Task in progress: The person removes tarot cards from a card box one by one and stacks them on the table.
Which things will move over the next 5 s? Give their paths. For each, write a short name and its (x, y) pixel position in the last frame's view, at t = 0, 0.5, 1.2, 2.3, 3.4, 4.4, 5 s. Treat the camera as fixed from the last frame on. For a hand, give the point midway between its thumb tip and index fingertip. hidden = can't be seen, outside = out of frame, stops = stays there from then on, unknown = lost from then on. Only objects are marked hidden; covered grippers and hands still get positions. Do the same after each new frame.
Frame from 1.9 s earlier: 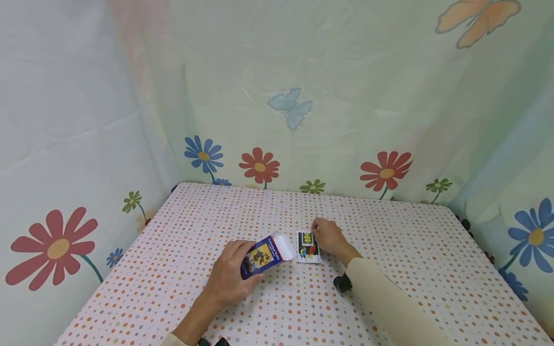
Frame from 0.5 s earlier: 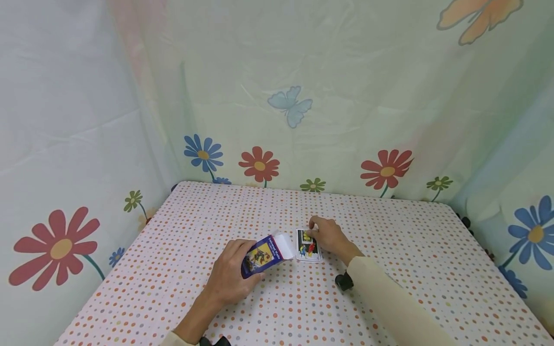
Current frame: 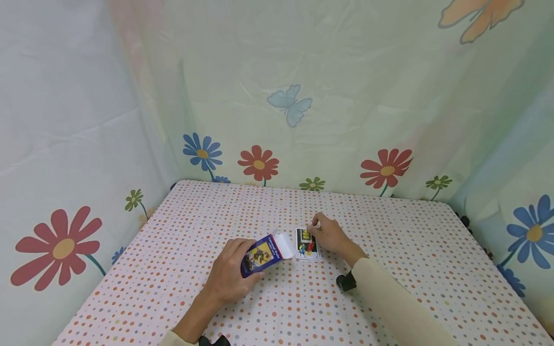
white tarot card with black cloaked figure: hidden hidden hidden hidden (282, 249) (291, 247) (296, 244)
right hand: (322, 226) (324, 230) (313, 240) (296, 256) (297, 255) (316, 248) (323, 239)

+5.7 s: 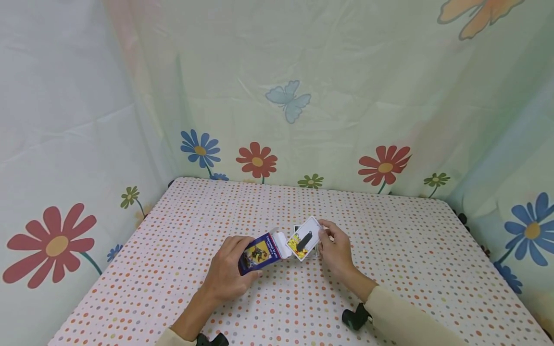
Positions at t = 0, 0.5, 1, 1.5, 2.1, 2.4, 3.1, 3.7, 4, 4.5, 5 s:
right hand: (331, 226) (331, 222) (330, 223) (325, 224) (323, 228) (321, 227) (322, 227) (324, 222) (325, 219) (316, 223) (300, 236)

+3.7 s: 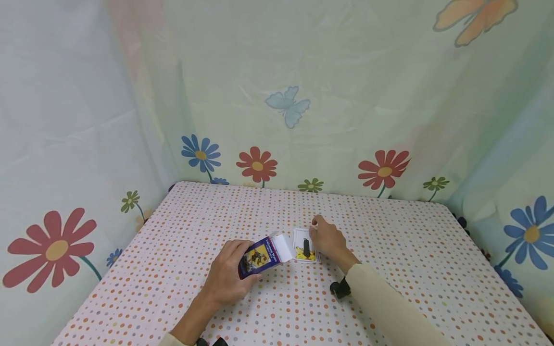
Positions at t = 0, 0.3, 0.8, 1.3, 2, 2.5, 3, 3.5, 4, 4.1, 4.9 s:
right hand: (324, 226) (325, 223) (316, 226) (300, 239) (293, 250) (293, 257) (292, 258) (295, 258) (295, 258) (296, 258) (304, 249)

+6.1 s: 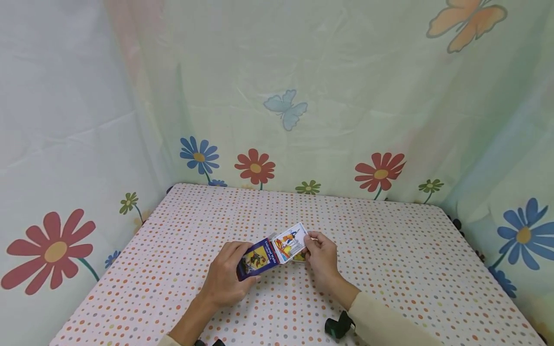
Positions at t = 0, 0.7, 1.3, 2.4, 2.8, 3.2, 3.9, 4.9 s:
pale tarot card with orange and blue figure: (291, 243) (294, 243) (298, 244) (302, 246) (303, 247) (305, 243) stops

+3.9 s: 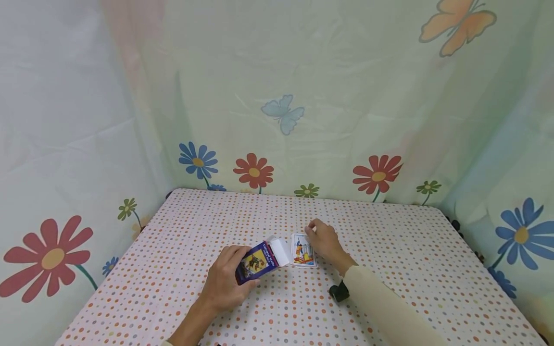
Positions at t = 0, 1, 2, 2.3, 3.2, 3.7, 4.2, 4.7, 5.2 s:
right hand: (319, 228) (312, 233) (304, 244) (303, 246) (290, 254) (290, 261) (291, 263) (294, 262) (301, 256)

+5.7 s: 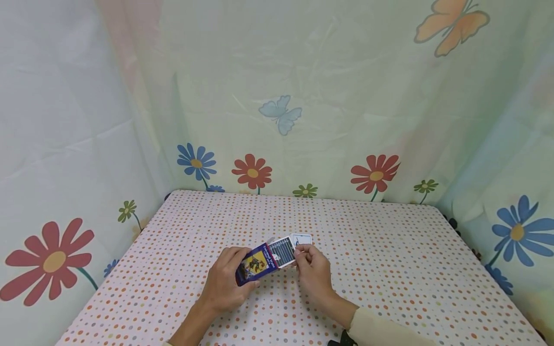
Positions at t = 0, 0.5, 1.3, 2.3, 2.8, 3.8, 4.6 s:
dark striped tarot card: (281, 253) (288, 250) (298, 248) (302, 246) (302, 247) (296, 247) (298, 248)
right hand: (307, 251) (317, 246) (328, 238) (324, 229) (322, 228) (318, 232) (319, 237)

